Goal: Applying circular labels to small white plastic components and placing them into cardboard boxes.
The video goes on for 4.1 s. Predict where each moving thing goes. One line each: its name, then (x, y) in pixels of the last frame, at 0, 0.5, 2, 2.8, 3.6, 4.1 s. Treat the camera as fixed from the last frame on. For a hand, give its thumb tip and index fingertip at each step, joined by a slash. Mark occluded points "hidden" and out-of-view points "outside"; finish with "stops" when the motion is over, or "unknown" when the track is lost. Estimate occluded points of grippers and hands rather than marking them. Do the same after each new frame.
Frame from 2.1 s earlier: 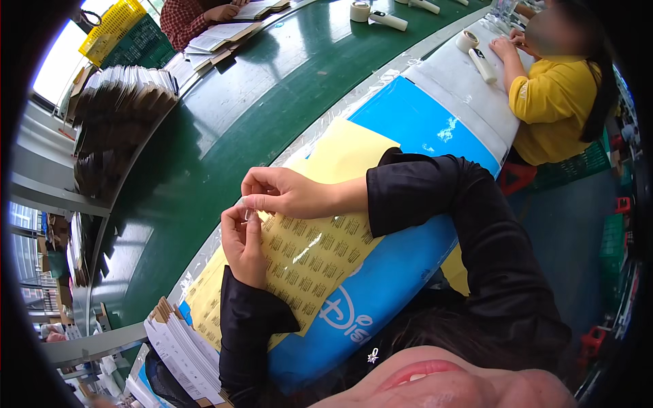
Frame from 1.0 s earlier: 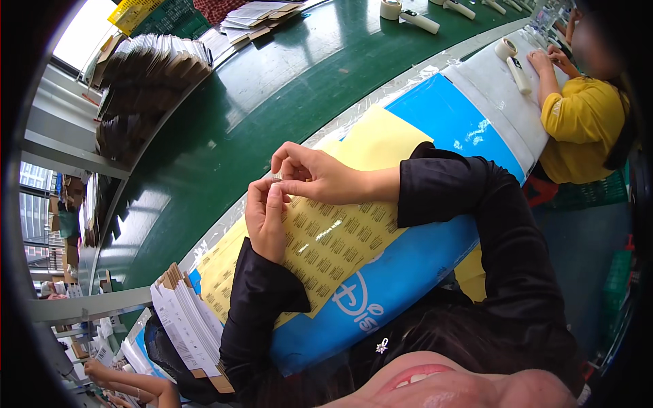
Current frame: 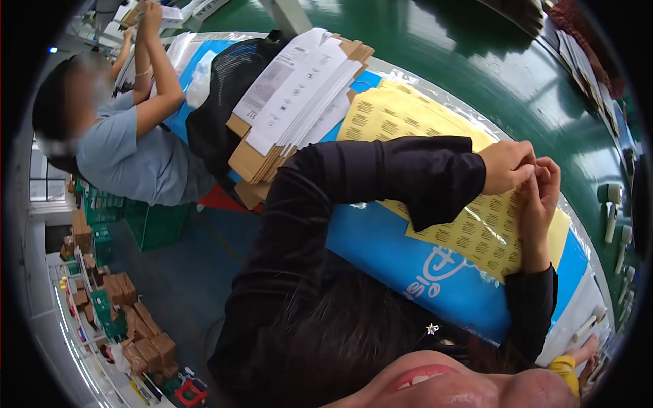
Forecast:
white handheld mini fan: (612, 212) (612, 212) (612, 212) (589, 157) (530, 134) (543, 141)
left hand: (527, 171)/(525, 168) (535, 170)/(531, 155) (511, 167)/(525, 152) (511, 173)/(524, 159) unknown
right hand: (530, 174)/(535, 162) (536, 173)/(541, 155) (522, 171)/(536, 162) (593, 193)/(613, 190) unknown

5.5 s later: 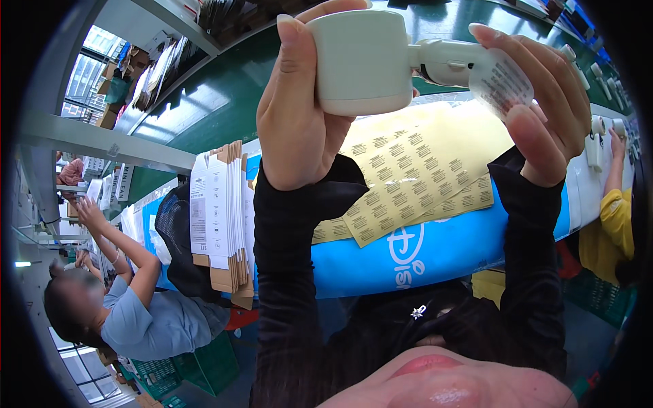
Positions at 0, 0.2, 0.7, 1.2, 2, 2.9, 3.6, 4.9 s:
white handheld mini fan: (408, 63) (411, 66) (397, 80) (464, 64) (587, 140) (587, 146) stops
clear round printed label: (500, 82) (497, 84) (460, 152) (508, 44) hidden (376, 58) (368, 86) (390, 109)
left hand: (329, 29)/(350, 2) (358, 59)/(364, 16) (306, 38)/(350, 24) (318, 28)/(360, 20) (444, 101)/(433, 85) (328, 74)/(298, 45) (352, 103)/(332, 72) (374, 121)/(376, 81)
right hand: (473, 90)/(481, 84) (469, 93)/(480, 87) (455, 107)/(472, 120) (493, 94)/(515, 81) (581, 160)/(597, 152) (366, 78)/(373, 48) (405, 106)/(398, 80) (455, 140)/(442, 110)

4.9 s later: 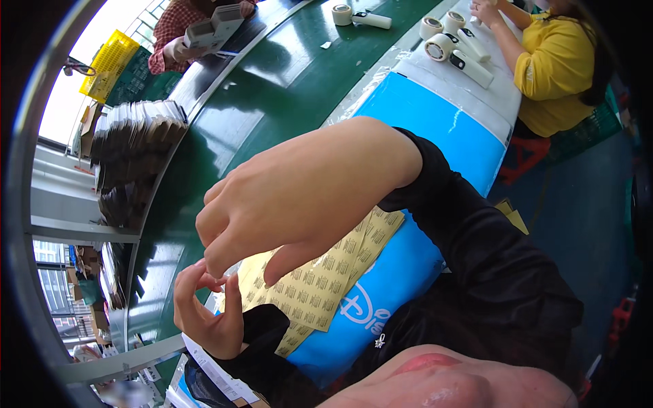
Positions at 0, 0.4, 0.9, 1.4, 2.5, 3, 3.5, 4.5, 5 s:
clear round printed label: (221, 283) (239, 273) (233, 256) (227, 238) (227, 248) (230, 247) (231, 239) hidden hidden
left hand: (235, 275)/(205, 261) (256, 269)/(237, 264) (232, 293)/(211, 297) (209, 383)/(143, 364) outside outside outside (284, 376)/(293, 361) (338, 406)/(346, 384)
right hand: (274, 268)/(243, 260) (292, 285)/(247, 283) (281, 256)/(241, 246) (273, 241)/(232, 233) (273, 243)/(231, 248) (275, 244)/(234, 243) (282, 240)/(238, 240) (333, 50)/(324, 28) (356, 53)/(354, 29)

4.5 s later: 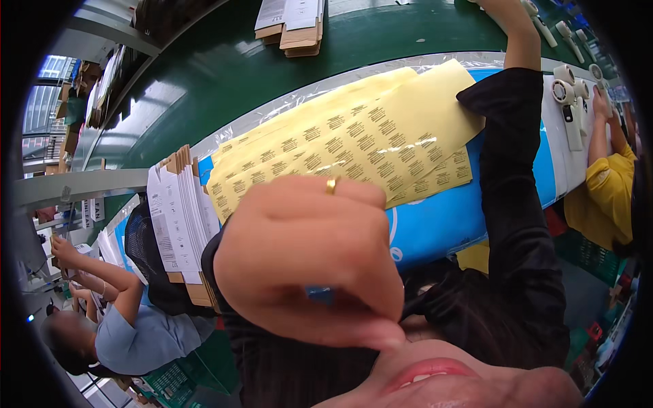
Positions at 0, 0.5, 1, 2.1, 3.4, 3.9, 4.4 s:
white handheld mini fan: hidden hidden outside (313, 44) (316, 55) (310, 58) (255, 84)
clear round printed label: hidden hidden hidden (363, 115) (323, 94) (319, 92) (320, 79)
left hand: (394, 298)/(394, 274) (410, 359)/(434, 329) (404, 148)/(439, 91) (217, 27)/(266, 12) (232, 45)/(275, 32) (243, 49)/(282, 37) (230, 71)/(257, 52)
right hand: (484, 13)/outside (493, 31)/(504, 15) outside (395, 160)/(387, 34) (317, 85)/(364, 39) (307, 85)/(346, 40) (313, 108)/(330, 48)

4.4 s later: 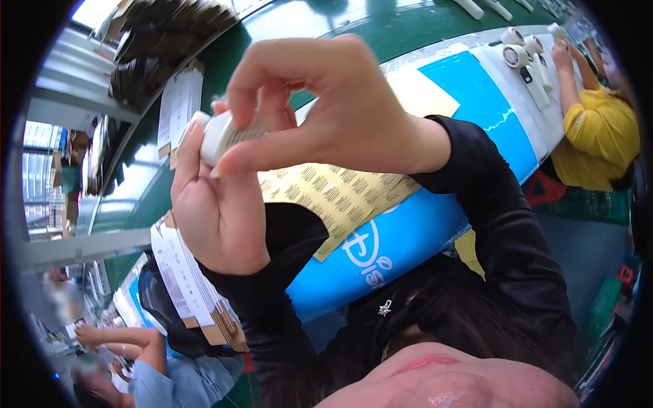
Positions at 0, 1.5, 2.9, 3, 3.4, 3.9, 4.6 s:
white handheld mini fan: (227, 138) (209, 100) stops
white cardboard fan box: (184, 280) (184, 280) (215, 95) (206, 100) (302, 75) (173, 163) (167, 228)
left hand: (191, 138)/(209, 116) (207, 157)/(180, 152) (265, 129)/(148, 88) (274, 128)/(158, 83) (336, 140)/(228, 75) (338, 127)/(326, 95) (383, 152)/(352, 77)
right hand: (243, 156)/(245, 107) outside (294, 69)/(254, 32) (298, 68)/(255, 30) (408, 15)/(256, 33) (305, 34)/(268, 41) (329, 54)/(261, 67)

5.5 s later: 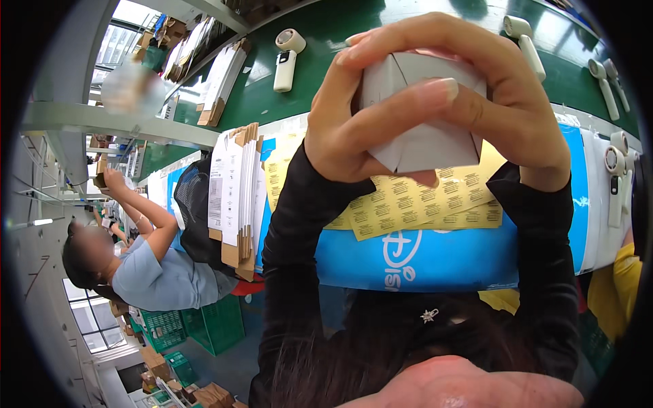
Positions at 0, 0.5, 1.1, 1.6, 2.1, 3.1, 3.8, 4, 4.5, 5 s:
white cardboard fan box: (420, 112) (286, 60) stops
white cardboard fan box: (227, 189) (224, 197) (233, 163) (273, 93) (358, 29) (418, 95) (407, 98) (404, 103) (334, 44) (334, 44)
white handheld mini fan: (524, 46) (524, 46) (524, 46) (524, 46) (524, 46) (524, 46) (524, 46) (524, 46) (524, 46) (442, 50)
left hand: (454, 153)/(454, 64) (286, 135)/(254, 112) (258, 178)/(223, 177) (323, 125)/(224, 48) (391, 101)/(312, 2) (429, 146)/(415, 74) (407, 164)/(409, 82) (410, 138)/(406, 79) (385, 87)/(380, 64) (423, 42)/(418, 48)
right hand: (423, 69)/(377, 38) (432, 44)/(411, 10) (389, 107)/(365, 68) (445, 110)/outside (572, 48)/outside (448, 48)/(370, 2) (397, 59)/(345, 31) (418, 64)/(359, 38) outside (538, 7)/outside

